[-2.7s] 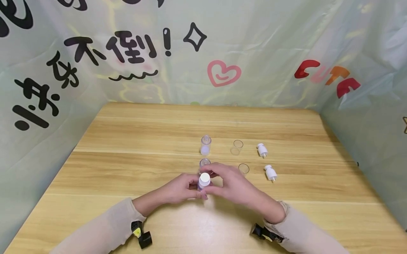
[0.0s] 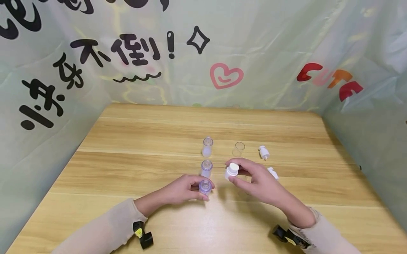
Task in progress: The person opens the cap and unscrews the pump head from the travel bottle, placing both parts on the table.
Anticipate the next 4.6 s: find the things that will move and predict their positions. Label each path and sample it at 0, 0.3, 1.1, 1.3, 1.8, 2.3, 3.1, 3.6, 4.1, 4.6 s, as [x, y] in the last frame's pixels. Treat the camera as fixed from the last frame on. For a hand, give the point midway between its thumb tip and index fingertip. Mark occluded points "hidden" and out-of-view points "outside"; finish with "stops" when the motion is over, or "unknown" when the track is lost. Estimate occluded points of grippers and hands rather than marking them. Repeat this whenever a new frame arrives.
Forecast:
white pump head: [232, 171] [238, 171] [260, 175] [264, 177] [270, 185] [275, 190] [283, 196] [284, 196] [280, 194] [281, 194]
right hand: [230, 173] [238, 174] [261, 178] [265, 179] [274, 184] [279, 188] [286, 194] [286, 195] [284, 193] [285, 191]

